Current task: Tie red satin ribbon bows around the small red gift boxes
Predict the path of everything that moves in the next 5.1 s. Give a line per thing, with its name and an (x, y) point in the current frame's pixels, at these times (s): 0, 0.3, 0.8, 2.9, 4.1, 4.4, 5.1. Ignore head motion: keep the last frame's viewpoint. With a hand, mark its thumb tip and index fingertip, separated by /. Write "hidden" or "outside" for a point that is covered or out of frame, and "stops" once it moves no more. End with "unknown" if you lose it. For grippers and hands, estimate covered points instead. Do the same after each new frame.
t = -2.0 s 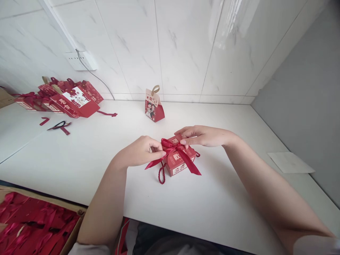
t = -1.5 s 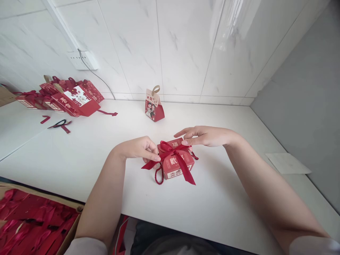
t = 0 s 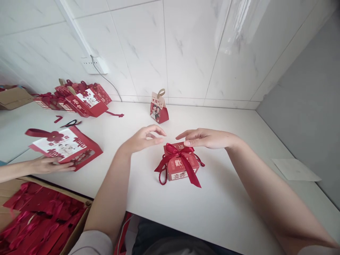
red gift box with white floral panel: (66, 149) (66, 149) (66, 149) hidden (146, 110) (152, 107) (152, 107)
left hand: (165, 142)/(166, 139) (185, 155)/(180, 155) (60, 124)/(15, 128) unknown
right hand: (186, 147)/(189, 155) (187, 151)/(185, 154) (197, 140)/(189, 135) (191, 132)/(192, 136) (190, 131)/(192, 135) (190, 132)/(192, 135) (251, 100)/(232, 99)

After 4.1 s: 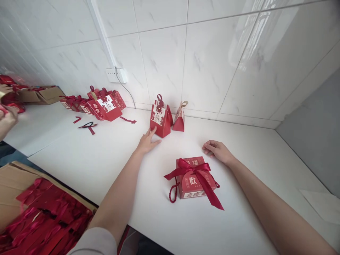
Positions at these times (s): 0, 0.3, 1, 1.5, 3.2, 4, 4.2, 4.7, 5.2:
red gift box with satin bow and cord handles: (194, 177) (194, 177) (194, 177) (194, 175) (190, 174) (188, 173) (188, 173) (189, 174) (190, 178)
red gift box with white floral panel: (161, 119) (167, 116) stops
left hand: (161, 140)/(156, 128) (165, 142)/(161, 133) (148, 120)/(164, 120) (191, 172)/(188, 161) (188, 162)/(180, 168) (190, 161)/(181, 169) (191, 166)/(189, 169) (179, 166)/(174, 164) (180, 177)/(164, 167)
right hand: (204, 144)/(205, 148) (203, 144)/(205, 149) (278, 119)/(254, 116) (210, 167)/(208, 161) (208, 166)/(205, 179) unknown

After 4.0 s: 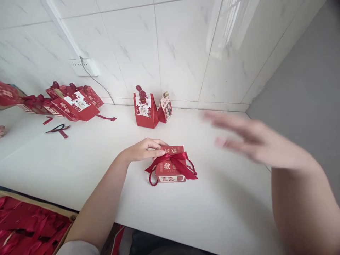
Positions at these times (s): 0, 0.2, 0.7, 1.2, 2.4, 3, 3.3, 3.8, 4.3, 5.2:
red gift box with satin bow and cord handles: (171, 164) (172, 164) (172, 166) (173, 169) (177, 171) (176, 171) (176, 169) (176, 169) (178, 164) (178, 162)
left hand: (167, 153)/(160, 162) (169, 157)/(168, 160) (158, 159)/(155, 158) (159, 169)/(143, 163) (175, 164)/(176, 164) (175, 164)/(176, 163) (167, 156)/(168, 152) (168, 166)/(164, 161) (168, 152)/(165, 160) (169, 142)/(173, 147)

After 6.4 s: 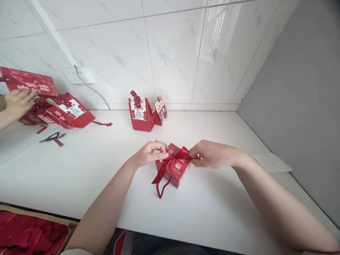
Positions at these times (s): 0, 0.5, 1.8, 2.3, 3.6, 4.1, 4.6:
left hand: (170, 156)/(161, 160) (169, 156)/(169, 155) (168, 151)/(168, 152) (170, 154)/(170, 154) (171, 159)/(170, 158) (169, 158)/(167, 157) (168, 152)/(171, 153)
right hand: (196, 163)/(204, 163) (247, 106)/(272, 90) (203, 159)/(212, 164) (186, 164)/(191, 164) (180, 156)/(187, 162) (203, 160)/(209, 165) (207, 163)/(206, 165)

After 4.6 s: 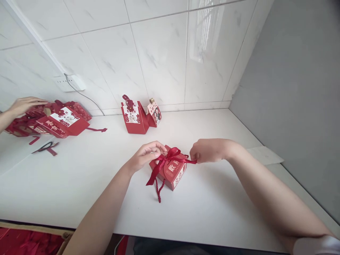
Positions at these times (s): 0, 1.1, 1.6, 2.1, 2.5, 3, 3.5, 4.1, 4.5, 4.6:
red gift box with satin bow and cord handles: (170, 167) (165, 166) (164, 168) (161, 164) (161, 165) (164, 166) (167, 165) (171, 167) (187, 176) (186, 178)
left hand: (161, 154)/(165, 154) (160, 153)/(160, 154) (158, 156)/(158, 158) (155, 149)/(157, 148) (153, 145)/(156, 148) (157, 147)/(159, 148) (156, 152)/(152, 155) (161, 176)/(146, 181) (164, 179)/(161, 184) (166, 181)/(165, 185)

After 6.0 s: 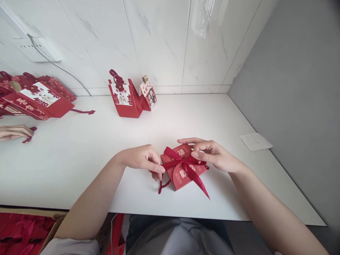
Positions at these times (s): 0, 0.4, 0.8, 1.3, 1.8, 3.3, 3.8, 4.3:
red gift box with satin bow and cord handles: (183, 166) (184, 166) (184, 166) (185, 166) (185, 166) (165, 162) stops
left hand: (164, 172)/(164, 182) (165, 171)/(166, 177) (167, 173)/(168, 182) (165, 182)/(161, 188) (148, 173)/(148, 171) (157, 142)/(153, 150) (158, 152)/(147, 155) (157, 156)/(151, 155)
right hand: (192, 153)/(197, 164) (193, 157)/(200, 166) (195, 154)/(207, 163) (195, 150)/(203, 160) (196, 145)/(198, 159) (190, 144)/(190, 145) (189, 145)/(192, 158) (187, 162)/(197, 176)

